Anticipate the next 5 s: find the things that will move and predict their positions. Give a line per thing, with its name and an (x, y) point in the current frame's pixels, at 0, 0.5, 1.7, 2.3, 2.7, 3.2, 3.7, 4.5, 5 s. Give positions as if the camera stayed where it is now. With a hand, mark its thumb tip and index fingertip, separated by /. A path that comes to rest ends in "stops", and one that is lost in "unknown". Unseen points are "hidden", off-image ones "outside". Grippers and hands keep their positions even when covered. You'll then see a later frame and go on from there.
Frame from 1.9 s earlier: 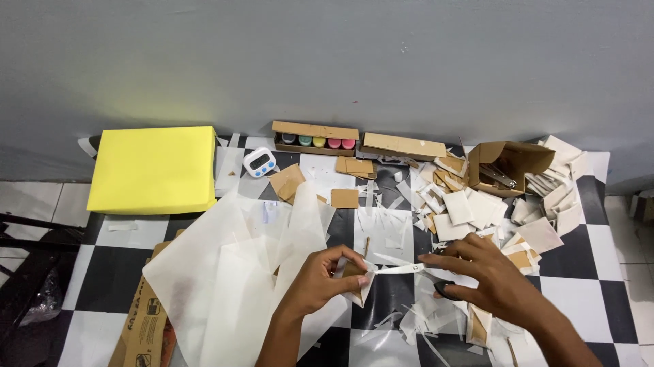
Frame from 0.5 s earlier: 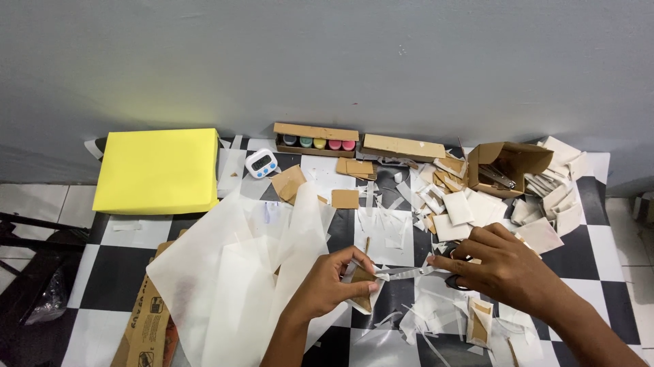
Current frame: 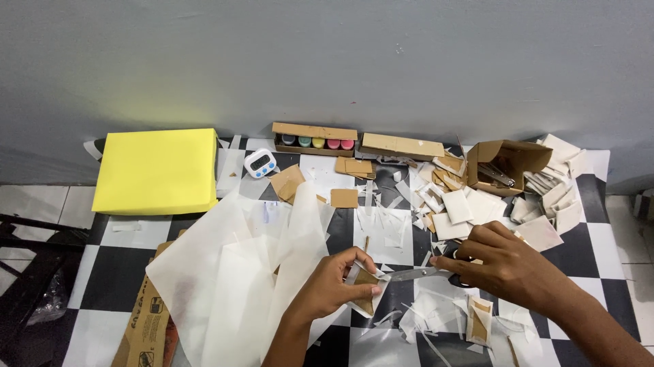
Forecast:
black-handled scissors: (427, 272) (425, 271) (409, 250) stops
cardboard square with white paper backing: (364, 286) (366, 286) (369, 266) (376, 264) (377, 262) (377, 261) (376, 255) stops
flat glue spreader stick: hidden hidden (479, 251) (479, 251) (479, 251) (479, 251) (479, 251) (488, 252) (507, 257)
left hand: (380, 290)/(372, 275) (383, 290)/(376, 275) (381, 264)/(370, 235) (380, 259)/(383, 247) (378, 259)/(384, 254) (377, 257)/(382, 249) (375, 252)/(378, 243) (377, 250)/(380, 243) (381, 253)/(384, 247)
right hand: (459, 275)/(432, 256) (453, 274)/(429, 259) (382, 278)/(383, 288) (389, 275)/(390, 284) (385, 272)/(396, 283) (397, 264)/(396, 271) (416, 288)/(424, 267) (498, 254)/(498, 249) (544, 261)/(531, 253)

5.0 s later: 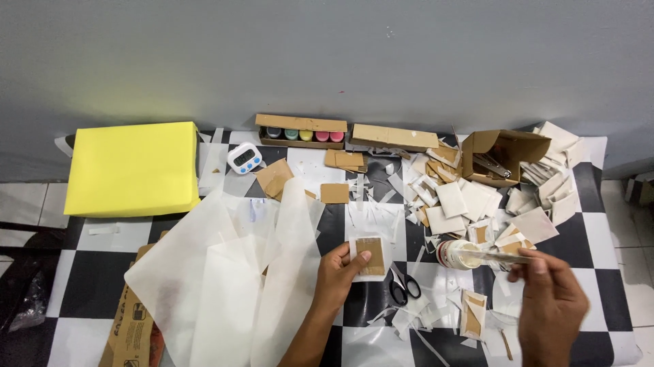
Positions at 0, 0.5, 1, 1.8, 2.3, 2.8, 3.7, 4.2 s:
cardboard square with white paper backing: (369, 256) (381, 263) (379, 261) (374, 259) stops
flat glue spreader stick: (499, 257) (412, 249) (410, 248) (416, 245) (407, 246) (408, 247) (396, 245) (420, 240)
left hand: (369, 253)/(373, 246) (382, 260)/(387, 256) (378, 258)/(384, 251) (373, 255)/(378, 243) (373, 255)/(378, 247) (370, 255)/(376, 247) (372, 255)/(377, 246) (373, 252)/(377, 241)
right hand: (536, 260)/(523, 252) (449, 249)/(437, 241) (455, 252)/(446, 240) (452, 250)/(446, 239) (442, 251)/(435, 241) (444, 254)/(439, 243) (433, 246)/(421, 240) (454, 245)/(447, 237)

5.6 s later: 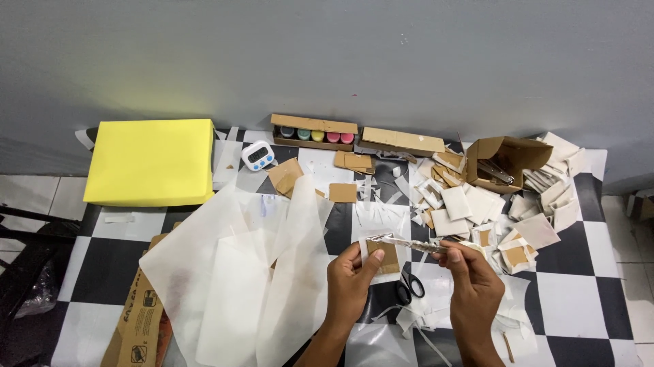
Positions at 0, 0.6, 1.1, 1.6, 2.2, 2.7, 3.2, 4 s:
cardboard square with white paper backing: (382, 256) (383, 260) (386, 261) (387, 260) (380, 254) (381, 259) (400, 284) (394, 291)
flat glue spreader stick: (415, 245) (408, 248) (407, 249) (410, 248) (508, 254) (481, 257) hidden hidden
left hand: (381, 252)/(386, 246) (383, 255)/(387, 252) (385, 257)/(389, 251) (386, 255)/(390, 249) (379, 251)/(382, 242) (381, 255)/(385, 246) (401, 279)/(389, 289) (395, 283)/(393, 280)
right hand: (453, 251)/(444, 243) (443, 253)/(434, 245) (440, 253)/(431, 245) (447, 254)/(436, 246) (544, 258)/(530, 250) (489, 266)/(482, 240) (421, 257)/(410, 262) (395, 271)/(401, 274)

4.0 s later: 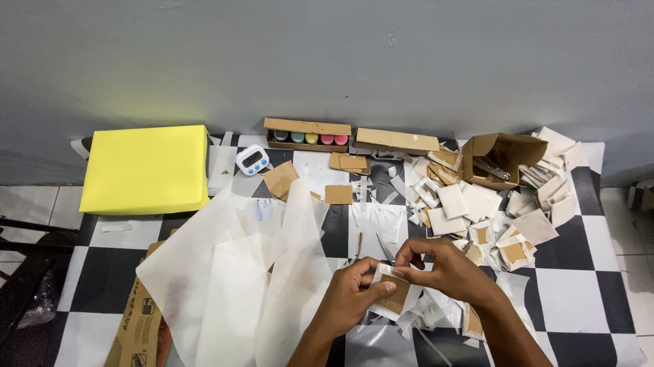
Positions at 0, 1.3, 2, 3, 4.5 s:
left hand: (393, 284)/(391, 280) (387, 277)/(379, 264) stops

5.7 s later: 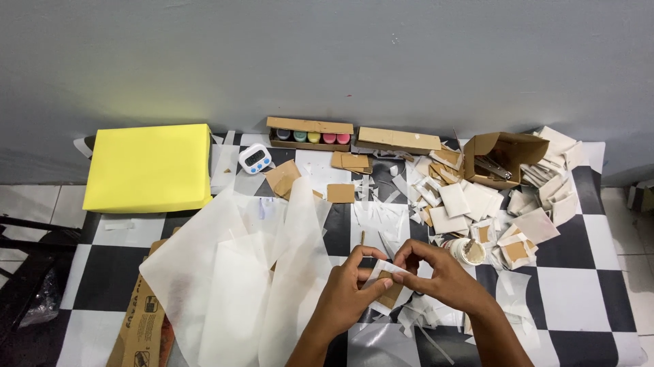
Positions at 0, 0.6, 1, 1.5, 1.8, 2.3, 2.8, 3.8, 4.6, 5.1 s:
cardboard square with white paper backing: (388, 286) (391, 289) (393, 292) (393, 290) (386, 265) (380, 260) (376, 257) stops
flat glue spreader stick: (468, 247) (468, 247) (468, 247) (468, 247) (468, 247) (468, 247) (468, 247) (482, 250) (512, 252) (488, 253)
left hand: (390, 278)/(385, 264) (393, 283)/(387, 267) (396, 284)/(391, 267) (399, 286)/(387, 266) (384, 272)/(370, 250) (382, 263)/(378, 257) (378, 259)/(375, 254) stops
right hand: (393, 273)/(396, 273) (390, 276)/(394, 275) (390, 273)/(395, 273) (391, 277)/(396, 281) (400, 261)/(404, 260) (385, 271)/(389, 268) (386, 270)/(388, 267) (476, 252)/(478, 249) (545, 251)/(547, 250) (490, 258)/(496, 252)

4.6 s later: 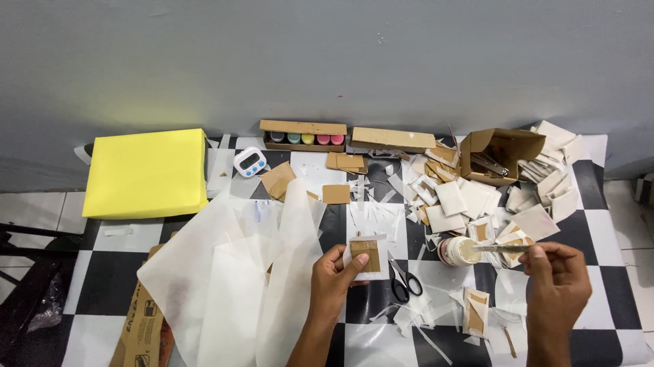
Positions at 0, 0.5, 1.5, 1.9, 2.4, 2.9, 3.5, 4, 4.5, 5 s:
cardboard square with white paper backing: (366, 256) (365, 258) (369, 260) (370, 259) (380, 261) (378, 260) (373, 259) (376, 259) stops
flat glue spreader stick: (505, 249) (481, 250) (482, 255) (492, 254) (469, 257) (405, 255) (417, 250) stops
left hand: (365, 256)/(365, 252) (364, 258)/(363, 253) (369, 260)/(368, 257) (370, 260)/(369, 255) (380, 261)/(379, 257) (379, 262)/(378, 257) (372, 258)/(372, 253) (375, 259)/(375, 255) stops
right hand: (537, 246)/(539, 246) (483, 254)/(489, 249) (488, 256)/(491, 255) (505, 265)/(506, 261) (510, 275)/(506, 265) (441, 264)/(434, 259) (450, 261)/(445, 253) (444, 260)/(437, 255) stops

